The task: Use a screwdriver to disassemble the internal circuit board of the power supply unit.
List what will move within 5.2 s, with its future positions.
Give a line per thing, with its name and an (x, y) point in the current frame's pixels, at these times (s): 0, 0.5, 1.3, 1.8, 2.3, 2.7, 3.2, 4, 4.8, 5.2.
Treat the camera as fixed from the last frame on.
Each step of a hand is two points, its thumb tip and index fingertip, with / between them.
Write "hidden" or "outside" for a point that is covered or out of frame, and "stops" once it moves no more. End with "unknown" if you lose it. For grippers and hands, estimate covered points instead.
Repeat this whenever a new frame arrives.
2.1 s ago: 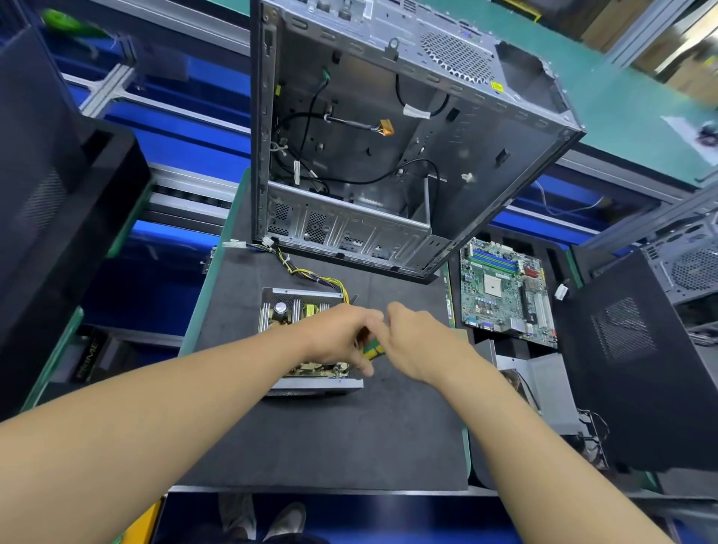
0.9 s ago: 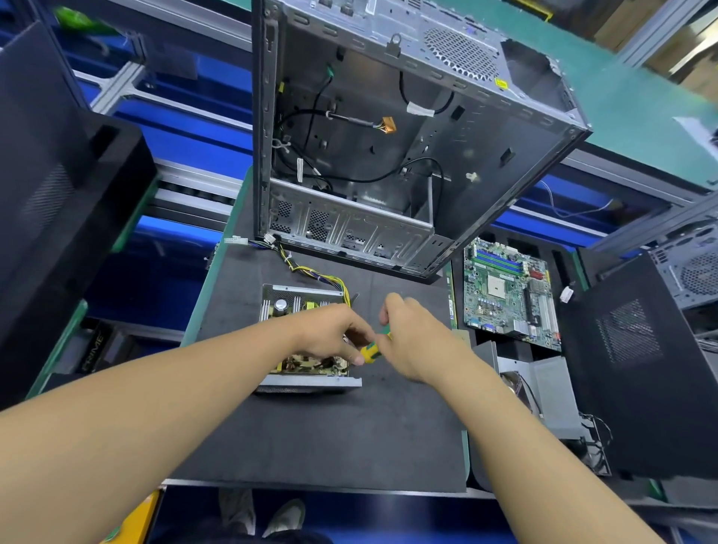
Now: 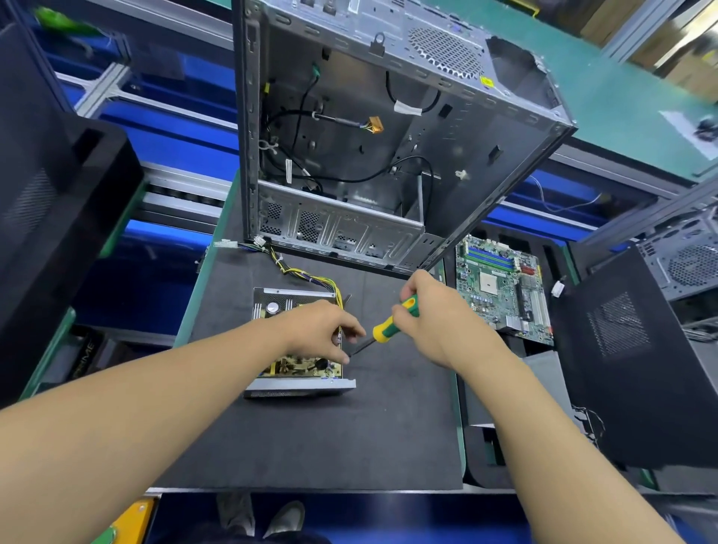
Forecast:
green and yellow screwdriver: (388, 328) (467, 317) (608, 393) (459, 308) (384, 299) (378, 291) (379, 285) (377, 291) (373, 297) (374, 297)
open power supply with circuit board and cables: (298, 342) (295, 338) (295, 338) (295, 338) (300, 346) (295, 350) (293, 345) (294, 355) stops
left hand: (346, 358)/(361, 342) (379, 356)/(385, 356) (485, 457)/(496, 449) (380, 338)/(396, 353) (332, 339)/(349, 305) (326, 328)/(327, 305) (337, 305)/(333, 293) (327, 304)/(316, 302) (328, 295)/(329, 303) (325, 297)/(326, 304)
right hand: (394, 303)/(404, 299) (481, 291)/(493, 292) (639, 367)/(648, 373) (476, 279)/(485, 274) (390, 273)/(399, 270) (387, 271)/(395, 272) (387, 266)/(394, 266) (382, 273)/(387, 272) (379, 283)/(387, 280) (380, 283)/(388, 279)

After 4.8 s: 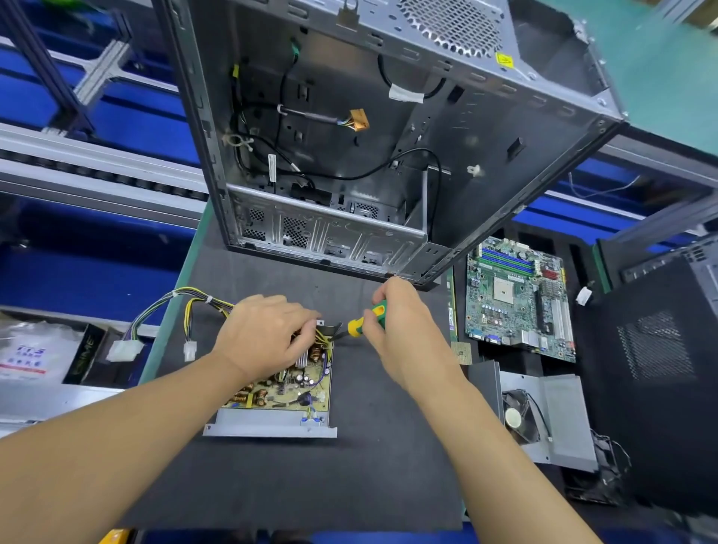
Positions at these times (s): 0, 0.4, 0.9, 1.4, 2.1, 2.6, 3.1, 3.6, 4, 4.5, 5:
green and yellow screwdriver: (360, 325) (362, 325) (362, 325) (360, 326) (361, 326) (360, 325) (360, 326) (343, 330) (334, 323) (329, 328) (340, 324)
right hand: (368, 307)/(377, 305) (370, 308)/(380, 303) (372, 307)/(382, 305) (369, 307)/(382, 306) (368, 307)/(379, 303) (368, 305)/(379, 302) (367, 308)/(379, 305) (332, 312)/(365, 313) (333, 325)/(340, 311) (328, 312)/(344, 305) (335, 293)/(360, 288)

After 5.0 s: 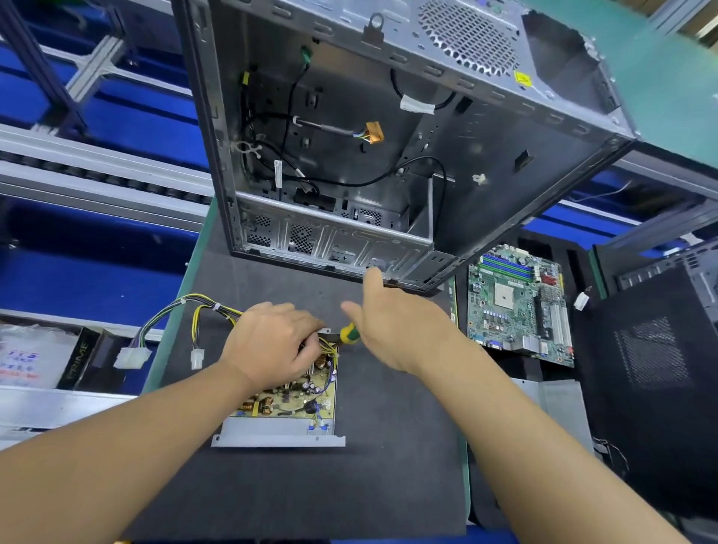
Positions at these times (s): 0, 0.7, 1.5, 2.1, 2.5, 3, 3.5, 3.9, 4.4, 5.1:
right hand: (346, 302)/(370, 297) (350, 330)/(335, 311) (340, 307)/(370, 298) (354, 323)/(361, 305) (362, 307)/(371, 300) (352, 308)/(367, 300) (351, 310)/(364, 303) (350, 303)/(375, 305) (352, 308)/(374, 305) (364, 336)/(357, 310)

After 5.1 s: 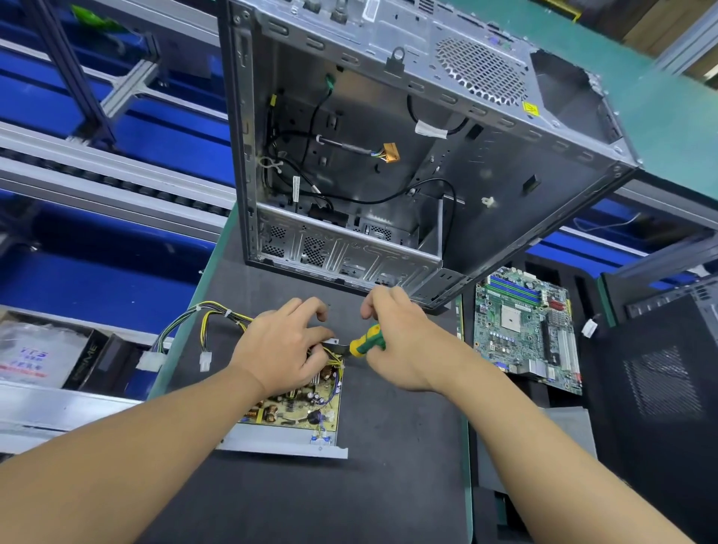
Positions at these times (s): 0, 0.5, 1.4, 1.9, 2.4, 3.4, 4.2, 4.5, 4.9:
green and yellow screwdriver: (362, 344) (362, 346) (366, 346) (371, 343) (369, 340) (519, 379) (589, 427) (609, 450) (613, 467)
open power supply with circuit board and cables: (288, 399) (287, 400) (287, 398) (287, 398) (287, 399) (292, 401) (312, 401) stops
left hand: (317, 343)/(324, 343) (318, 342)/(325, 343) (317, 343)/(324, 344) (319, 343)/(324, 343) (318, 344)/(323, 344) (324, 338)/(329, 346) (470, 411)/(467, 434) (474, 522)/(484, 538) (525, 530)/(524, 520)
right hand: (371, 346)/(365, 321) (360, 335)/(371, 315) (358, 345)/(371, 324) (358, 338)/(368, 315) (354, 333)/(371, 316) (529, 360)/(542, 359) (607, 410)/(611, 411) (639, 437)/(637, 436) (641, 453)/(637, 453)

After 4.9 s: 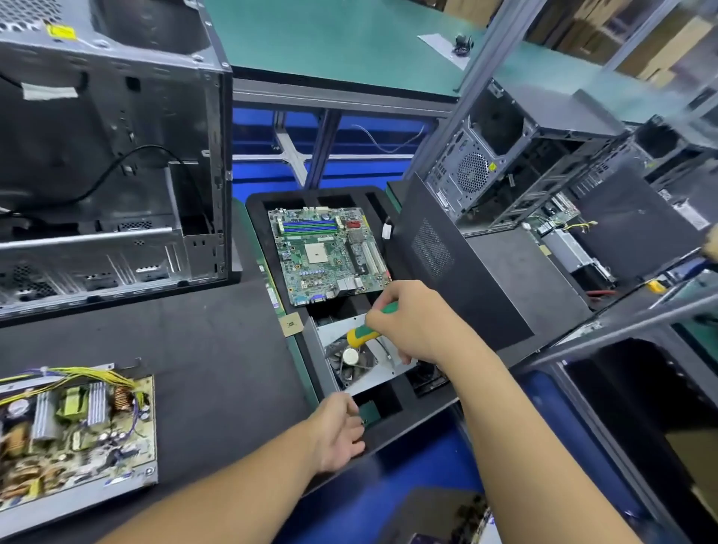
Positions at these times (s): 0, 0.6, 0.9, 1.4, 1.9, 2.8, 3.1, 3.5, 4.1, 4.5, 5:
green and yellow screwdriver: (361, 335) (156, 283) outside outside (37, 406) (73, 410) (77, 406) (83, 401) (83, 404) (76, 410) (68, 409)
open power supply with circuit board and cables: (70, 440) (70, 440) (62, 441) (85, 425) (37, 414) (56, 410) stops
left hand: (360, 418)/(368, 409) (166, 356)/(191, 356) (10, 422)/(23, 356) (2, 400)/outside outside (44, 408)/(17, 384) (44, 406)/(13, 384) (40, 406)/(14, 386) (41, 404)/(15, 381) (40, 406)/(12, 386) (40, 404)/(17, 381)
right hand: (372, 314)/(376, 315) (155, 252)/(172, 245) outside outside (1, 381)/(16, 368) (46, 394)/(63, 381) (52, 386)/(68, 371) (58, 380)/(78, 363) (59, 383)/(77, 365) (53, 389)/(71, 375) (42, 409)/(52, 385)

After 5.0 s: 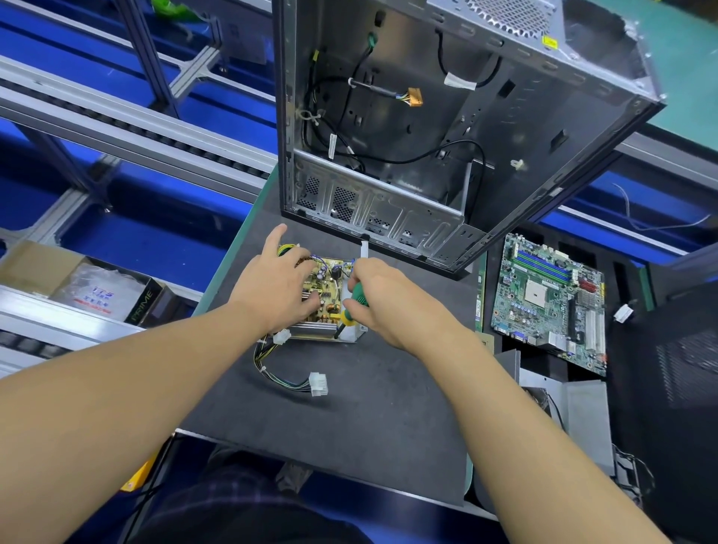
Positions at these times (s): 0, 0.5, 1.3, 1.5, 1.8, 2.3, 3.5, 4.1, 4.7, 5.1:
green and yellow screwdriver: (353, 307) (354, 312) (357, 309) (356, 306) (357, 307) (358, 310) (345, 332) (340, 320) stops
left hand: (321, 290)/(308, 267) (320, 291)/(308, 267) (318, 296)/(313, 263) (316, 318)/(329, 309) (341, 329)/(341, 326) (347, 325)/(346, 318) (332, 334)/(329, 331) (320, 325)/(312, 323) stops
right hand: (345, 297)/(352, 285) (348, 297)/(357, 286) (368, 301)/(349, 290) (362, 296)/(351, 285) (363, 298)/(350, 286) (363, 298)/(354, 286) (328, 299)/(349, 292) (340, 296)/(349, 284) (346, 309)/(342, 287) (344, 294)/(351, 280)

